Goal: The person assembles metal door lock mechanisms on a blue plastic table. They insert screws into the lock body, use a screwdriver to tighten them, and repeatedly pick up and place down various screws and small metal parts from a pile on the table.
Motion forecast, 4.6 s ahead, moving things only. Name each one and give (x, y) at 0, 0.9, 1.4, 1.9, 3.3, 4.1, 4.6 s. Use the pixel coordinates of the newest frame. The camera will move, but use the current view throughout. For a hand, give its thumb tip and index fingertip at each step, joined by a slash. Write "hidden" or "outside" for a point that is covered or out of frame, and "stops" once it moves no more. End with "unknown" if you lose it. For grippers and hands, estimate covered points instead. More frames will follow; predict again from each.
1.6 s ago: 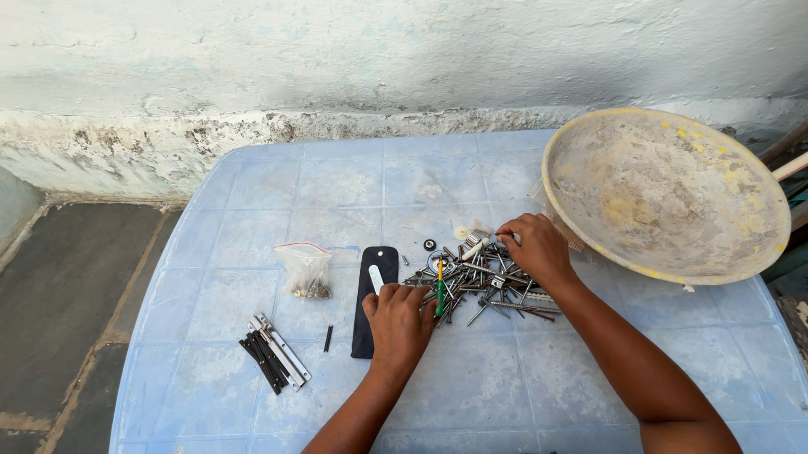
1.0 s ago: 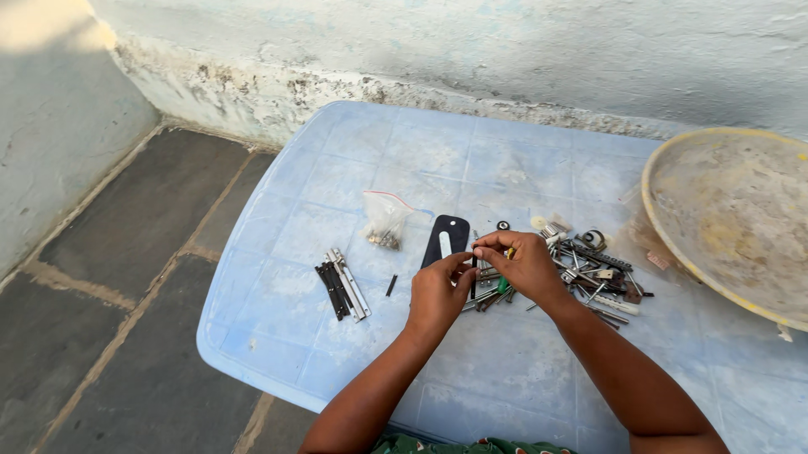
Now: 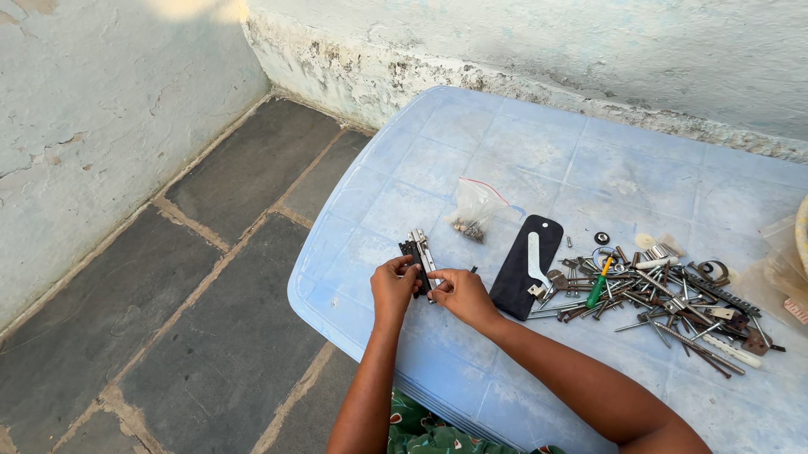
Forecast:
large worn yellow basin: (803, 240) (803, 240) outside outside outside outside outside
left hand: (416, 266)/(410, 257) (630, 295)/(626, 278) (767, 351)/(753, 322) (798, 355)/(779, 327) outside (649, 348)/(648, 314) (529, 295)/(523, 277)
right hand: (430, 296)/(429, 275) (751, 315)/(798, 282) outside outside outside (693, 428)/(707, 431) (642, 330)/(666, 314)

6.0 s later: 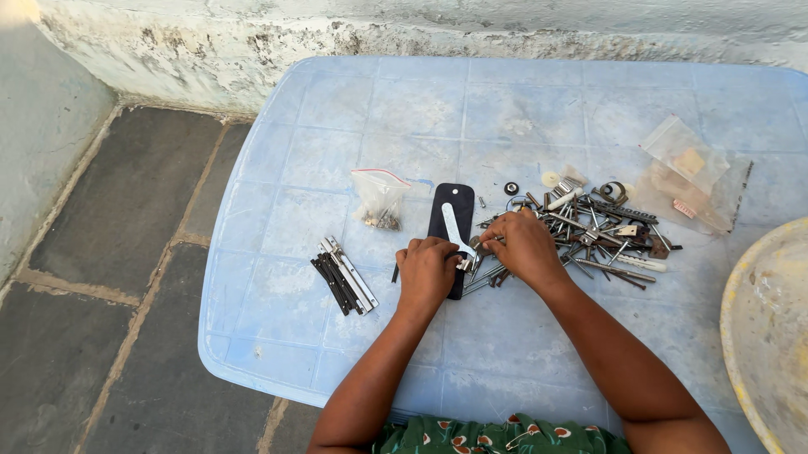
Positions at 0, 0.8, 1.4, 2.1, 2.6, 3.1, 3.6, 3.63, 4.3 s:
thin black metal rod: hidden hidden hidden hidden hidden (462, 235) (350, 286) (345, 286) (345, 280)
left hand: (456, 259)/(455, 250) (456, 256)/(450, 235) (462, 256)/(460, 235) (463, 254)/(463, 237) (469, 260)/(473, 244) (442, 253)/(438, 233) (348, 281)/(342, 271) (343, 281)/(336, 272) (336, 273)/(327, 264)
right hand: (485, 246)/(484, 240) (513, 212)/(510, 206) (569, 203)/(569, 197) (589, 209)/(589, 202) (580, 200)/(582, 194) (470, 217)/(468, 212) (372, 278)/(366, 270) (370, 280)/(364, 271) (369, 288)/(364, 275)

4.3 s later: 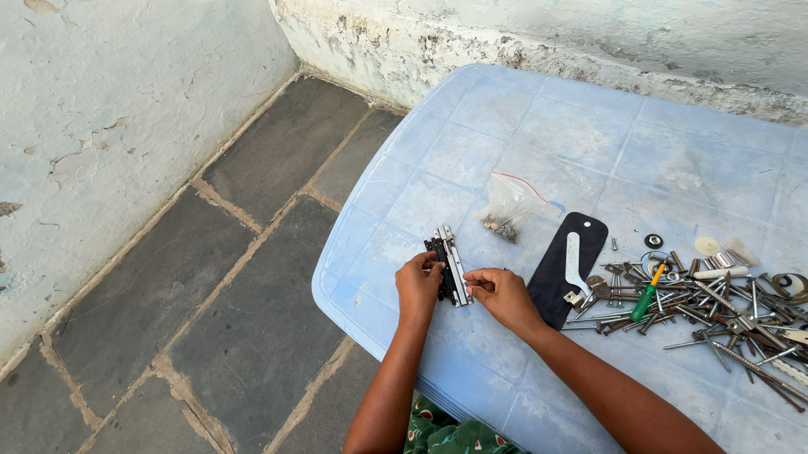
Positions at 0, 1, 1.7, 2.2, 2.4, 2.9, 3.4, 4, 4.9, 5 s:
dark perforated metal strip: outside outside outside outside outside hidden hidden (713, 279) (441, 267) (440, 263)
left hand: (440, 265)/(434, 253) (443, 272)/(441, 261) (446, 279)/(445, 268) (450, 276)/(450, 267) (469, 272)/(468, 263) (627, 291)/(630, 278) (709, 320)/(715, 310) (667, 300)/(666, 274) (445, 274)/(433, 265) (443, 268)/(431, 259)
right hand: (467, 289)/(466, 276) (468, 293)/(465, 277) (464, 298)/(460, 279) (463, 299)/(457, 275) (485, 287)/(477, 264) (740, 283)/(742, 271) (779, 314)/(782, 311) (720, 284)/(717, 278) (483, 305)/(473, 288) (468, 308)/(459, 286)

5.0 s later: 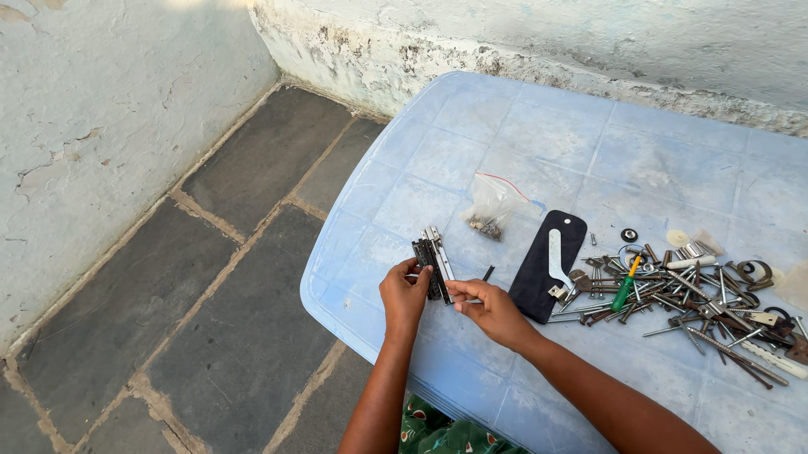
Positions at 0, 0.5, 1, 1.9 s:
left hand: (429, 267)/(417, 260) (431, 260)/(416, 250) (533, 269)/(526, 251) (605, 298)/(610, 277)
right hand: (454, 305)/(445, 285) (474, 310)/(463, 291) (561, 307)/(553, 285) (690, 292)/(693, 281)

